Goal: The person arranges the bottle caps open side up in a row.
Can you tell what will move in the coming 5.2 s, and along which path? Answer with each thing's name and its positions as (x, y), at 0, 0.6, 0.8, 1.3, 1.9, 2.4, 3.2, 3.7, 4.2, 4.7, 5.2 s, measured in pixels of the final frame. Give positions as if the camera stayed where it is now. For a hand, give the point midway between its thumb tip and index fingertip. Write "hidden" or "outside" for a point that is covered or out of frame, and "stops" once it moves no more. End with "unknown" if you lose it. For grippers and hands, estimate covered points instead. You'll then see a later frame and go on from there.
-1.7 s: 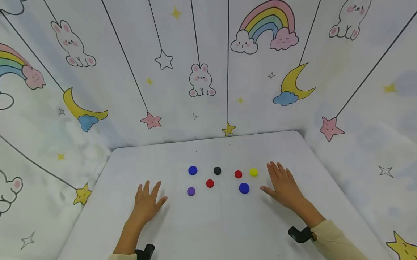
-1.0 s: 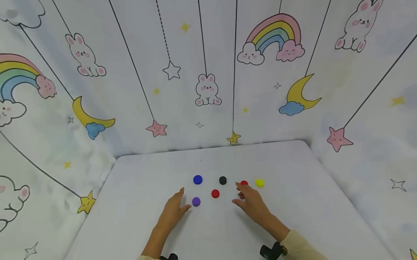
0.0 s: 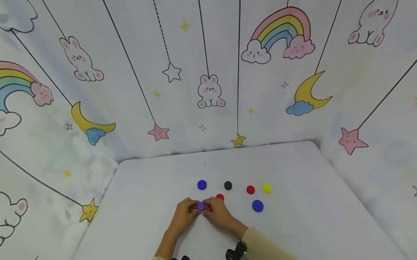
purple bottle cap: (201, 207) (193, 189) (192, 192) (192, 203) (190, 205) (188, 200) (186, 208) (182, 213) (189, 212) (188, 219) (191, 224)
left hand: (201, 208) (193, 192) (192, 195) (193, 206) (191, 206) (188, 204) (186, 204) (184, 206) (188, 215) (188, 221) (191, 228)
right hand: (204, 210) (194, 190) (192, 193) (193, 205) (191, 207) (189, 202) (187, 208) (184, 219) (190, 217) (189, 221) (193, 227)

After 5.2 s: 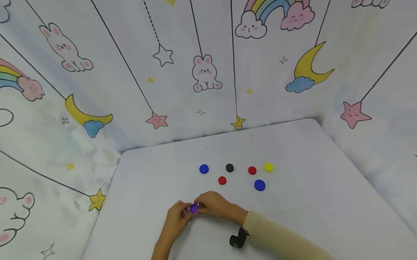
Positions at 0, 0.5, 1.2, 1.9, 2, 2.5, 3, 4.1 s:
blue bottle cap: (260, 185) (260, 185) (260, 185) (257, 185) (256, 185) (244, 186) (230, 155) (228, 160)
left hand: (194, 212) (192, 210) (228, 186) (256, 187) (257, 187) (247, 188) (233, 161) (228, 162)
right hand: (196, 211) (201, 212) (260, 178) (262, 187) (261, 188) (247, 187) (235, 159) (232, 166)

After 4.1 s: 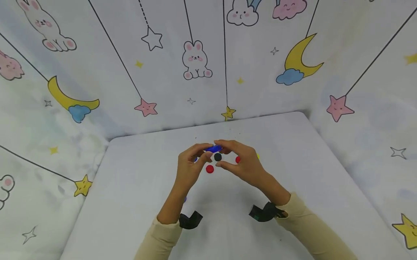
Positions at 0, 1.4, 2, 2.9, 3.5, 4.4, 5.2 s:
blue bottle cap: (214, 149) (211, 178) (200, 193) (187, 198) stops
left hand: (214, 151) (213, 181) (200, 196) (186, 201) (184, 200) (236, 166) (257, 160)
right hand: (218, 155) (213, 180) (202, 196) (189, 200) (188, 200) (261, 162) (261, 161)

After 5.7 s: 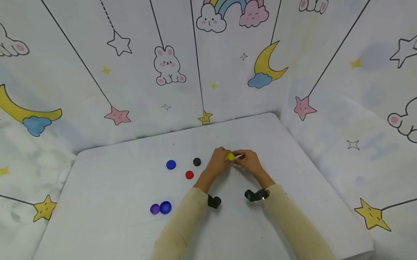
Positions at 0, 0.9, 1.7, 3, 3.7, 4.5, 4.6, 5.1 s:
yellow bottle cap: (230, 157) (196, 145) (185, 146) (188, 167) (182, 194) (176, 208) (175, 208) (172, 208)
left hand: (233, 157) (196, 145) (183, 147) (186, 172) (182, 198) (175, 209) (175, 209) (172, 208)
right hand: (234, 157) (199, 144) (188, 152) (190, 171) (183, 197) (177, 209) stops

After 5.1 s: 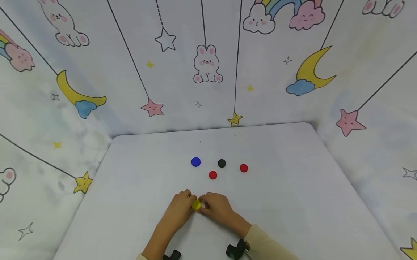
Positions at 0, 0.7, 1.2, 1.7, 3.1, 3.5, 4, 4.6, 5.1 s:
red bottle cap: (244, 168) (244, 168) (244, 168) (247, 168) (242, 157) (243, 146) (239, 146) (227, 142) (227, 148)
left hand: (196, 205) (218, 187) (244, 167) (245, 172) (243, 159) (244, 147) (239, 146) (227, 141) (225, 145)
right hand: (199, 207) (226, 192) (252, 170) (249, 170) (243, 157) (245, 145) (242, 145) (231, 141) (229, 148)

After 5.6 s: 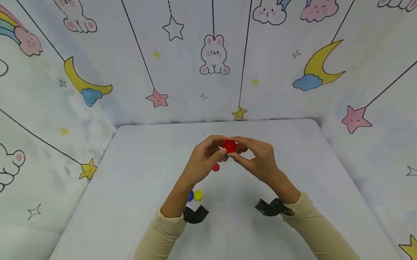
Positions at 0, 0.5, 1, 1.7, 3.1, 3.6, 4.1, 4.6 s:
red bottle cap: (229, 146) (226, 155) (220, 181) (213, 193) stops
black bottle cap: (225, 158) (225, 158) (225, 158) (225, 158) (225, 158) (225, 156) (224, 148) (226, 145)
left hand: (228, 146) (227, 159) (222, 185) (213, 196) (212, 188) (210, 181) (222, 148) (226, 146)
right hand: (232, 148) (228, 159) (222, 185) (216, 195) (226, 158) (225, 157) (224, 149) (228, 145)

